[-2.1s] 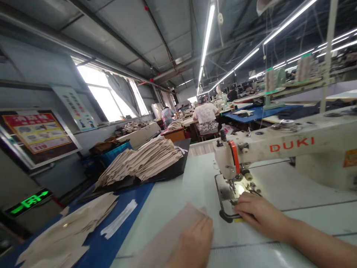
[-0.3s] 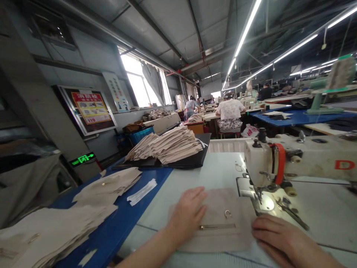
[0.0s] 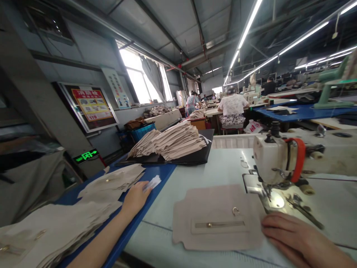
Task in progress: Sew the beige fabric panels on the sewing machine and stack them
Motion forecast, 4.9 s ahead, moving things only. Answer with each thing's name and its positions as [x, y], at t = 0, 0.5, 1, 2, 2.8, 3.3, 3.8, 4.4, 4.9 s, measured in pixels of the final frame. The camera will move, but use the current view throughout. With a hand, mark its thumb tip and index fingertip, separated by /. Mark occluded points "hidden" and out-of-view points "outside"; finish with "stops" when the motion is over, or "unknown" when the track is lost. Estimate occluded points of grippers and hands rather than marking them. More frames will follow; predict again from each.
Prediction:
beige fabric panel with zipper: [218, 217] [218, 217] [218, 217] [217, 215] [220, 208] [216, 206] [219, 203] [219, 199] [217, 197]
small white label: hidden hidden hidden [209, 200] [247, 192] [258, 204] [264, 205] stops
left hand: [150, 185]/[152, 185] [149, 189]/[152, 191] [144, 188]/[147, 183] [200, 201]/[203, 204] [241, 194]/[242, 197] [250, 202]/[255, 207] [256, 200]/[260, 208] [259, 199]/[262, 204] [252, 198]/[260, 204]
right hand: [271, 240]/[258, 234] [276, 245]/[261, 234] [277, 244]/[262, 236] [271, 237]/[261, 238] [271, 239]/[268, 239] [272, 234]/[267, 232] [271, 236]/[269, 235] [270, 235]/[274, 239] [270, 237]/[273, 240]

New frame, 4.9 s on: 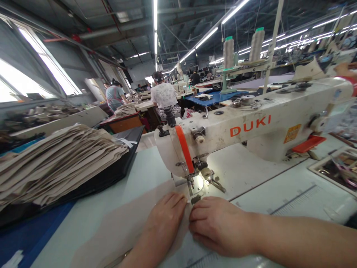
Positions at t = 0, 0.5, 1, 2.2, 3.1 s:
beige fabric panel with zipper: [134, 232] [135, 235] [135, 235] [146, 220] [145, 216]
left hand: [177, 204]/[187, 203] [173, 211]/[187, 202] [182, 215]/[188, 201] [189, 202]/[194, 190] [189, 195]/[192, 186]
right hand: [194, 240]/[198, 238] [192, 239]/[196, 239] [193, 208]/[193, 206] [197, 194]/[199, 196] [197, 195]/[200, 197]

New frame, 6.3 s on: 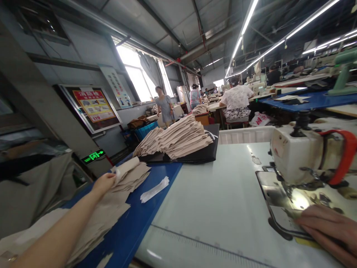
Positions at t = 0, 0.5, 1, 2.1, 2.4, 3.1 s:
beige fabric panel with zipper: [126, 171] [86, 143] [234, 217] [234, 220] stops
left hand: [125, 169]/[119, 169] [63, 125]/[60, 121] [279, 266]/[275, 258] [158, 191]/[159, 194] [157, 191]/[157, 194] [155, 189]/[151, 192]

